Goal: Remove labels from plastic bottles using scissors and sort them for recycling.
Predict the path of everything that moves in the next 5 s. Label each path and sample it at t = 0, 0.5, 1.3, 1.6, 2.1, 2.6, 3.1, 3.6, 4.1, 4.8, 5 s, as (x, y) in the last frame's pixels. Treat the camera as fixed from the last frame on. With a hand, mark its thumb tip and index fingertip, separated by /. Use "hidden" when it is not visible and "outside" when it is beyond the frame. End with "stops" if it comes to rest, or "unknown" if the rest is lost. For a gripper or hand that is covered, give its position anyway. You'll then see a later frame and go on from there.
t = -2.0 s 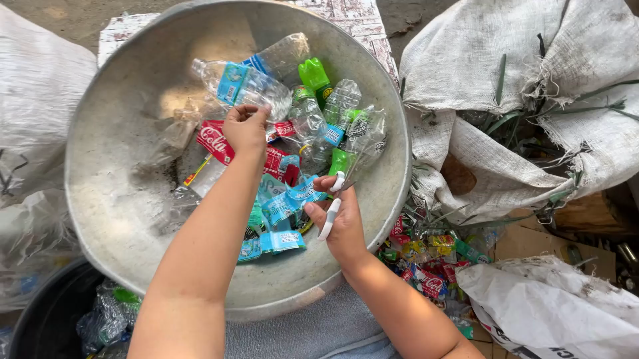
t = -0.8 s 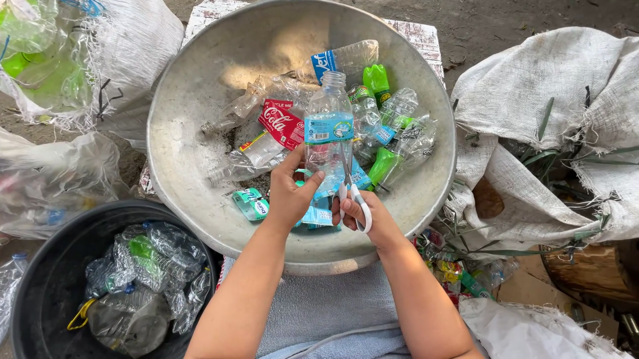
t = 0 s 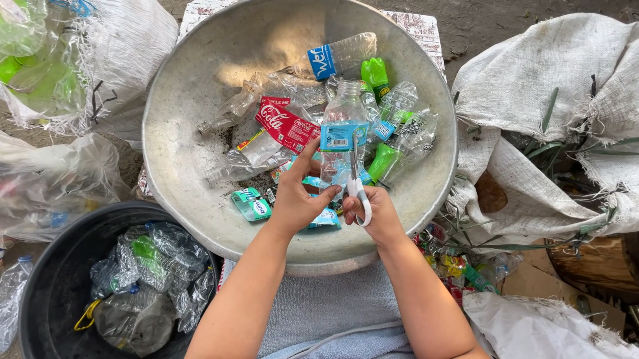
white-handled scissors: (355, 182) (360, 181) (389, 184) (419, 187) (403, 182) (404, 183) (359, 186) (371, 183) (453, 196) (466, 197) (446, 190)
clear bottle with light blue label: (342, 142) (343, 144) (336, 142) (365, 165) (352, 168) (355, 172) (298, 117) (144, 205) (149, 260) stops
clear bottle with black-printed label: (412, 142) (412, 142) (412, 142) (412, 142) (412, 142) (412, 142) (412, 142) (412, 142) (412, 142) (427, 142) (395, 127)
light blue label: (343, 137) (345, 143) (337, 139) (368, 169) (371, 179) (368, 180) (354, 162) (350, 170) (359, 172) stops
clear label with black print: (416, 135) (416, 135) (416, 135) (416, 135) (416, 135) (416, 135) (416, 135) (416, 135) (416, 135) (432, 139) (401, 122)
left hand: (341, 187)/(319, 135) (342, 191)/(323, 143) (330, 181)/(315, 140) (339, 195)/(343, 159) (358, 211)/(328, 148) (336, 200)/(349, 161) (317, 151)/(289, 127) (160, 240)/(100, 233) (267, 207)/(202, 156) (418, 179)/(403, 159) (391, 169)/(373, 143)
right hand: (343, 195)/(347, 209) (358, 200)/(346, 207) (363, 186)/(378, 171) (373, 174)/(409, 176) (357, 185)/(393, 173) (361, 185)/(396, 173) (345, 195)/(361, 177) (344, 202)/(364, 171) (427, 185)/(444, 179) (442, 181)/(451, 177) (419, 180)/(431, 170)

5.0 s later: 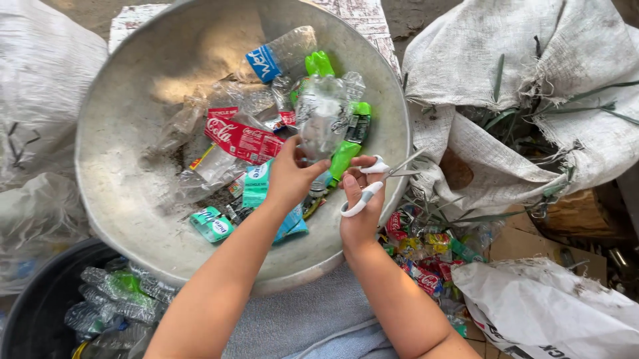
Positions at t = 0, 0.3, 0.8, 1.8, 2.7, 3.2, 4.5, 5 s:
white-handled scissors: (377, 179) (303, 192) (287, 199) (303, 193) (307, 191) (309, 193) (311, 197) (319, 193)
clear bottle with black-printed label: (321, 120) (234, 123) (243, 129) (274, 139) (275, 141) (278, 142) (281, 151) (291, 160)
clear label with black print: (321, 115) (234, 124) (241, 132) (270, 140) (271, 142) (273, 143) (276, 151) (286, 163)
left hand: (329, 164)/(309, 139) (270, 164)/(244, 148) (280, 175)/(247, 146) (291, 192)/(271, 149) (294, 195)/(275, 147) (295, 199)/(278, 150) (296, 204)/(282, 156) (296, 211)/(290, 163)
right hand: (348, 173)/(360, 160) (291, 215)/(283, 202) (281, 221)/(287, 232) (295, 212)/(297, 226) (289, 208)/(299, 220) (289, 211)/(301, 224) (293, 217)/(304, 226) (301, 208)/(308, 221)

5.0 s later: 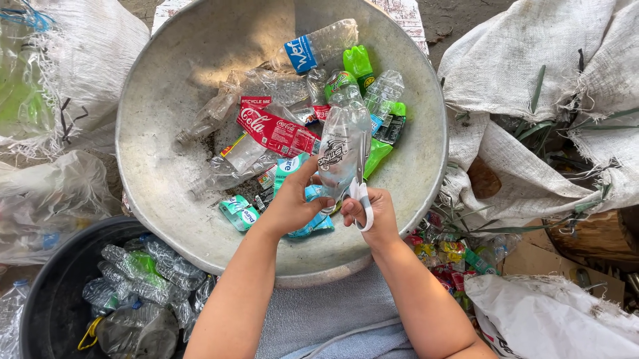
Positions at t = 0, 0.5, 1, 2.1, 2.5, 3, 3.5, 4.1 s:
white-handled scissors: (359, 185) (403, 180) (412, 187) (410, 183) (410, 180) (403, 170) (402, 172) (363, 178)
clear bottle with black-printed label: (341, 150) (341, 145) (357, 165) (356, 159) (364, 161) (355, 162) (284, 110) (256, 105)
clear label with black print: (337, 152) (338, 145) (355, 165) (373, 169) (378, 170) (373, 162) (359, 163) hidden
left hand: (334, 202)/(333, 154) (329, 196)/(329, 152) (335, 209)/(345, 164) (347, 192)/(334, 144) (352, 195)/(342, 148) (348, 181)/(347, 158) (277, 130)/(287, 121) (271, 142)/(223, 123)
right hand: (341, 198)/(345, 213) (355, 184)/(383, 166) (366, 178)/(399, 173) (364, 180)/(399, 174) (364, 178)/(399, 169) (360, 173)/(393, 162) (360, 179)/(390, 165) (334, 184)/(356, 166)

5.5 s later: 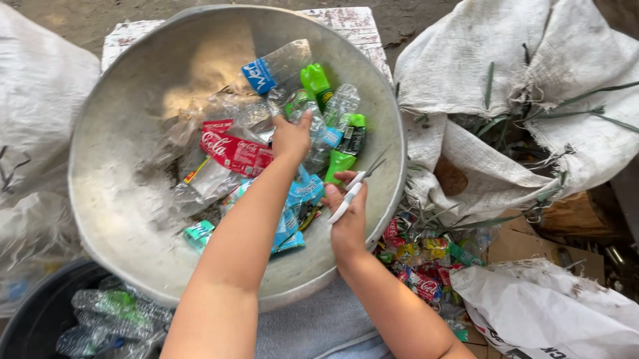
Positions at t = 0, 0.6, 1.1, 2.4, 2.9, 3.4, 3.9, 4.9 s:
white-handled scissors: (354, 186) (325, 188) (269, 223) (287, 208) (290, 208) (293, 206) (296, 207) (325, 198)
clear bottle with green label: (305, 118) (268, 120) (197, 170) (259, 169) (263, 168) (266, 168) (270, 170) (264, 162)
green label: (300, 102) (266, 108) (189, 158) (257, 166) (261, 168) (263, 167) (266, 171) (243, 158)
left hand: (310, 112)/(286, 121) (290, 152)/(264, 133) (246, 200)/(196, 180) (265, 215)/(248, 183) (273, 216)/(256, 186) (275, 215)/(256, 185) (276, 217)/(258, 186) (258, 209)/(240, 182)
right hand: (330, 185)/(344, 175) (305, 199)/(307, 177) (274, 248)/(263, 251) (283, 230)/(281, 238) (283, 229)/(285, 239) (281, 222)/(288, 236) (282, 223)/(289, 237) (305, 206)/(301, 187)

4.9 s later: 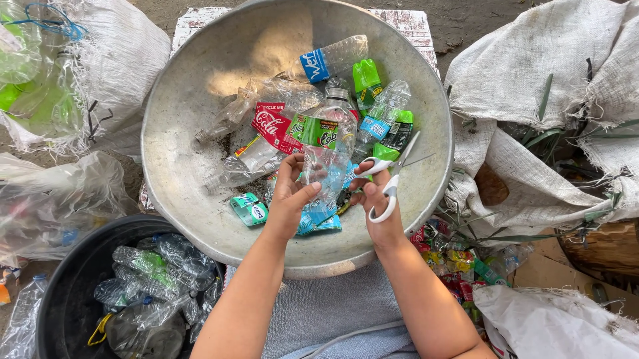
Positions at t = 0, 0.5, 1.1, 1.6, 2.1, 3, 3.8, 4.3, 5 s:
white-handled scissors: (387, 177) (382, 181) (397, 179) (401, 180) (388, 177) (349, 177) (369, 172) (400, 177) (398, 170)
clear bottle with green label: (329, 140) (342, 161) (325, 165) (328, 180) (324, 177) (280, 147) (138, 284) stops
clear bottle with red label and yellow neck ring: (338, 113) (338, 113) (338, 113) (338, 113) (338, 113) (338, 113) (338, 113) (338, 113) (351, 108)
green label: (315, 132) (362, 176) (366, 186) (363, 192) (355, 207) (332, 173) (344, 178) stops
left hand: (320, 181)/(306, 155) (324, 187)/(329, 168) (312, 184)/(314, 166) (303, 186)/(319, 172) (296, 181)/(316, 172) (271, 170)/(271, 163) (69, 309)/(40, 311) (279, 173)/(273, 162) (350, 120)/(347, 121)
right hand: (370, 181)/(363, 166) (344, 193)/(370, 167) (361, 181)/(390, 165) (365, 180)/(395, 168) (356, 184)/(382, 167) (334, 197)/(356, 168) (346, 185)/(361, 165) (368, 173)/(397, 160) (365, 173)/(394, 161)

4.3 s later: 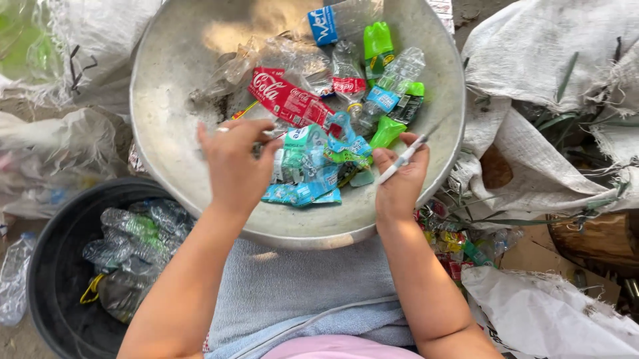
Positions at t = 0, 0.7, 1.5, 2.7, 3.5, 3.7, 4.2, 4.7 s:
white-handled scissors: (407, 155) (407, 148) (333, 164) (328, 165) (336, 166) stops
clear bottle with red label and yellow neck ring: (348, 84) (361, 80) (286, 111) (286, 117) (296, 120) (297, 121) (295, 118) (297, 123)
left hand: (282, 141)/(277, 128) (357, 93)/(354, 95) (248, 100)/(258, 99) (266, 101)/(274, 92) (287, 108)/(285, 92) (291, 111)/(287, 93) stops
right hand: (374, 148)/(407, 137) (372, 149)/(403, 138) (329, 180)/(326, 189) (348, 172)/(324, 201) (339, 186)/(335, 197) (335, 182)/(338, 196) (340, 179)/(337, 193) (329, 186)/(337, 197)

